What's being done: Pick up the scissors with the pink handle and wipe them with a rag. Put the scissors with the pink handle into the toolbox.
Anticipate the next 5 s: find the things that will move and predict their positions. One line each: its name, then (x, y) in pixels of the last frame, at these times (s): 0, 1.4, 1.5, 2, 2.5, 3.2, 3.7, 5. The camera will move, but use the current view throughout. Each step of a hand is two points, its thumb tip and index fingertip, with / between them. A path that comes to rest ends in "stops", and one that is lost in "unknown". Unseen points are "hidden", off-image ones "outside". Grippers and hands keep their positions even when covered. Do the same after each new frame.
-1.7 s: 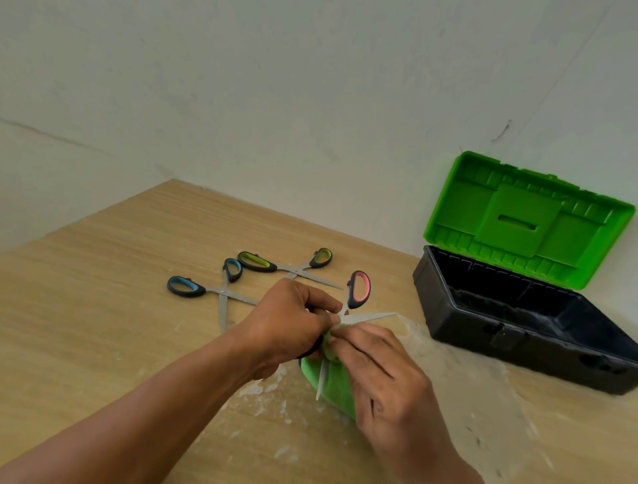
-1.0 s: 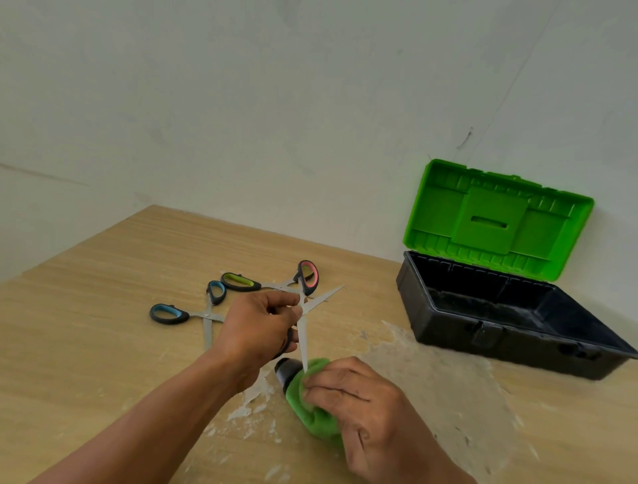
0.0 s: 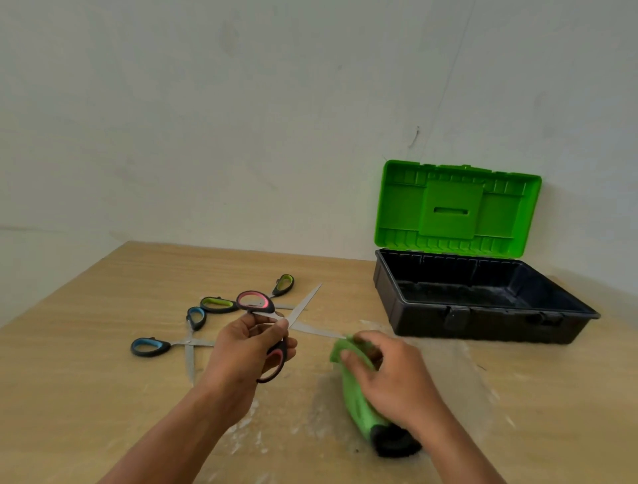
pink-handled scissors: (287, 322) (347, 319) (349, 318) (346, 322) (367, 290) (436, 261) (419, 291) (413, 297)
green rag with black trim: (367, 402) (383, 395) (383, 395) (383, 395) (383, 395) (383, 395) (383, 395) (398, 395)
left hand: (286, 323)/(285, 323) (308, 314)/(304, 307) (305, 318)/(305, 318) (323, 348)/(316, 347) (340, 309)/(335, 291) (374, 281)/(366, 269) (368, 331)/(353, 310) (173, 343)/(172, 344)
right hand: (342, 348)/(348, 329) (343, 352)/(341, 349) (346, 349)/(342, 347) (347, 349)/(343, 348) (389, 307)/(381, 276) (442, 260)/(435, 257) (437, 286)/(426, 290) (347, 350)/(344, 330)

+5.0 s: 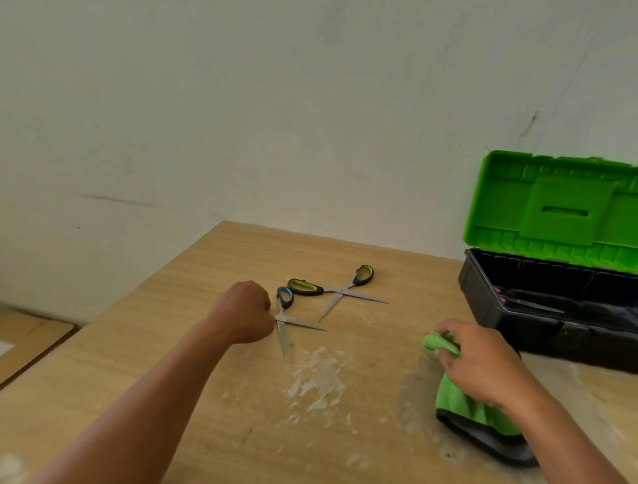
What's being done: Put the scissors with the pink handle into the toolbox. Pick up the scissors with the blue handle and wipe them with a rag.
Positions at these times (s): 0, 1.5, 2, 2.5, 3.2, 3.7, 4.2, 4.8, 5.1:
blue-handled scissors: (280, 318) (385, 317) (386, 320) (381, 323) (364, 308) (350, 298) (372, 313) (378, 320) (381, 322)
green rag with black trim: (476, 404) (422, 382) (414, 376) (387, 366) (375, 362) (408, 373) (407, 372) (397, 375) (397, 376)
left hand: (267, 316)/(265, 316) (378, 322)/(380, 322) (375, 326)/(379, 325) (373, 326)/(376, 327) (355, 312)/(359, 312) (342, 302)/(347, 302) (362, 317)/(366, 316) (369, 323)/(375, 323) (370, 324)/(378, 324)
right hand: (435, 349)/(430, 328) (415, 354)/(399, 323) (396, 351)/(394, 326) (389, 363)/(378, 332) (384, 370)/(374, 343) (413, 380)/(396, 351) (390, 367)/(383, 334) (394, 357)/(378, 332) (396, 352)/(378, 328)

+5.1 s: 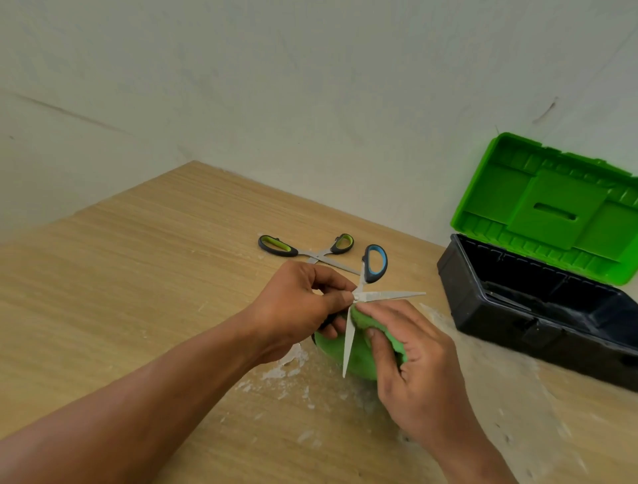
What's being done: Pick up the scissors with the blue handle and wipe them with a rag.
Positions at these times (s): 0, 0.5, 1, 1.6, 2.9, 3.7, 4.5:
blue-handled scissors: (358, 296) (350, 292) (346, 287) (351, 292) (356, 291) (340, 284) (348, 291)
green rag with black trim: (360, 353) (339, 365) (326, 370) (341, 362) (344, 352) (335, 357) (344, 352)
left hand: (348, 296)/(357, 297) (340, 291)/(346, 291) (336, 290)/(342, 290) (341, 291)/(347, 293) (346, 293)/(351, 294) (332, 285)/(336, 285) (339, 293)/(344, 293)
right hand: (371, 330)/(357, 302) (355, 358)/(336, 336) (347, 365)/(328, 343) (361, 333)/(346, 311) (362, 332)/(359, 304) (360, 340)/(337, 330) (364, 326)/(347, 310)

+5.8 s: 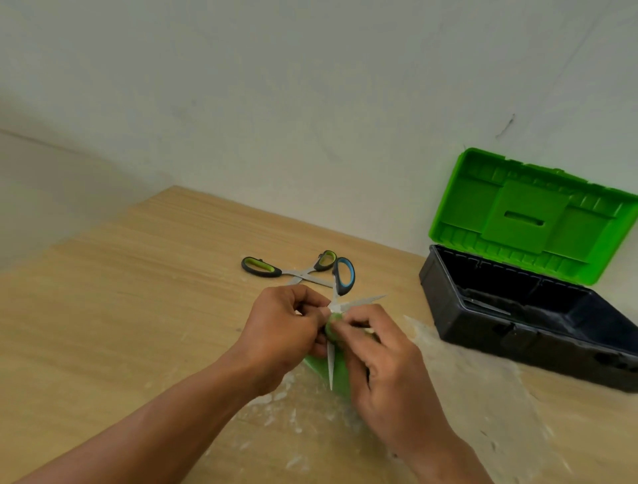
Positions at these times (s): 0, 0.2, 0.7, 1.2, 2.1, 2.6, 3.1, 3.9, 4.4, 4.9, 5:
blue-handled scissors: (335, 307) (336, 309) (332, 305) (325, 301) (329, 309) (313, 288) (339, 310) (350, 319) (352, 329) (333, 311) (333, 311)
green rag with black trim: (337, 368) (339, 369) (325, 386) (308, 385) (319, 375) (332, 384) (371, 355) (363, 346) (382, 346) (395, 350) (390, 351)
left hand: (324, 311)/(330, 312) (326, 312)/(331, 313) (325, 312)/(333, 309) (319, 307)/(325, 305) (318, 310)/(325, 311) (304, 290)/(310, 290) (331, 311)/(337, 313) (344, 327)/(353, 328) (344, 333)/(353, 334) (325, 313)/(330, 311) (325, 313)/(330, 311)
right hand: (339, 333)/(329, 317) (349, 339)/(337, 317) (344, 349)/(333, 331) (323, 363)/(313, 345) (338, 345)/(325, 321) (346, 366)/(335, 349) (363, 330)/(365, 309) (366, 326)/(366, 301) (402, 315)/(405, 295) (405, 328)/(403, 316) (402, 322)/(398, 317)

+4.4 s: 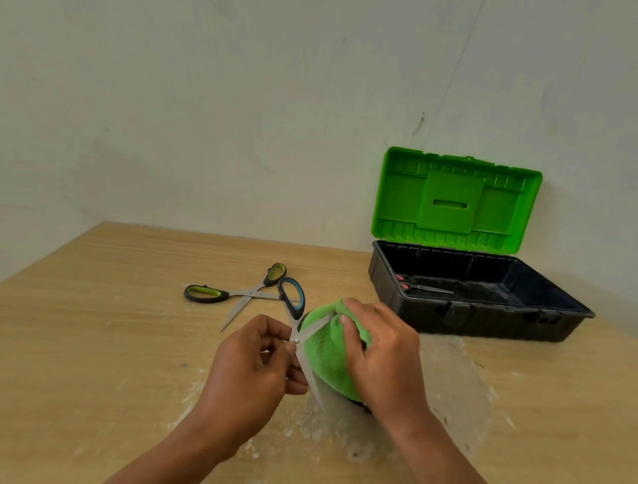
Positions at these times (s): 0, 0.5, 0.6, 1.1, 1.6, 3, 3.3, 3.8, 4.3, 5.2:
blue-handled scissors: (297, 339) (277, 325) (277, 325) (279, 323) (293, 337) (299, 341) (301, 342) (290, 338) (291, 345) (290, 350)
green rag with black trim: (331, 349) (342, 351) (335, 354) (331, 357) (323, 371) (328, 358) (342, 348) (339, 343) (324, 342) (336, 356)
left hand: (290, 345)/(299, 345) (269, 329)/(275, 326) (269, 329)/(275, 326) (271, 329)/(275, 326) (286, 342)/(290, 341) (294, 345)/(297, 344) (295, 346)/(297, 345) (279, 341)/(286, 343) (284, 349)/(288, 345) (282, 352)/(287, 350)
right hand: (346, 316)/(346, 296) (349, 328)/(344, 317) (343, 323)/(338, 319) (345, 318)/(342, 300) (325, 352)/(311, 319) (333, 324)/(334, 309) (355, 312)/(354, 299) (359, 330)/(352, 307) (340, 342)/(322, 312) (349, 350)/(323, 331)

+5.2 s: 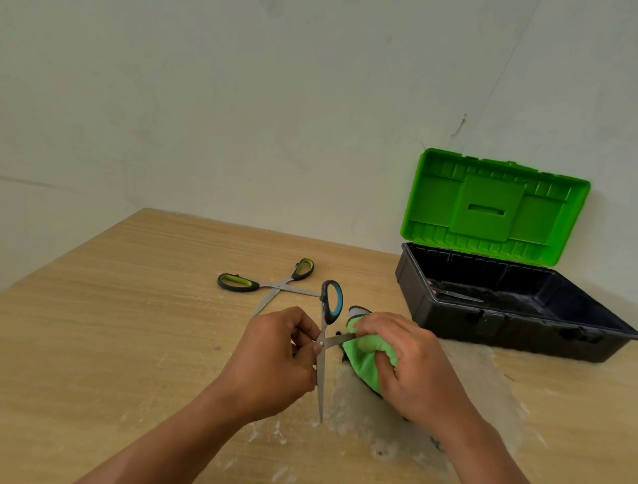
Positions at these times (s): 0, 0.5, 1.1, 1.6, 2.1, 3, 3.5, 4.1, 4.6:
blue-handled scissors: (321, 344) (296, 313) (318, 331) (318, 333) (317, 333) (320, 328) (308, 315) (322, 326) (322, 328)
green rag with black trim: (366, 354) (380, 358) (346, 340) (345, 332) (338, 334) (358, 325) (365, 341) (344, 355) (345, 357)
left hand: (313, 345)/(319, 344) (291, 316)/(295, 312) (315, 332)/(318, 328) (312, 333)/(318, 332) (309, 336)/(318, 333) (314, 330)/(315, 325) (302, 318)/(304, 314) (319, 330)/(320, 325) (317, 332)/(316, 325)
right hand: (380, 350)/(353, 328) (402, 338)/(383, 321) (333, 348)/(338, 310) (340, 338)/(337, 315) (331, 343)/(327, 320) (341, 337)/(341, 318) (375, 318)/(384, 296) (341, 337)/(348, 318) (348, 329)/(348, 311)

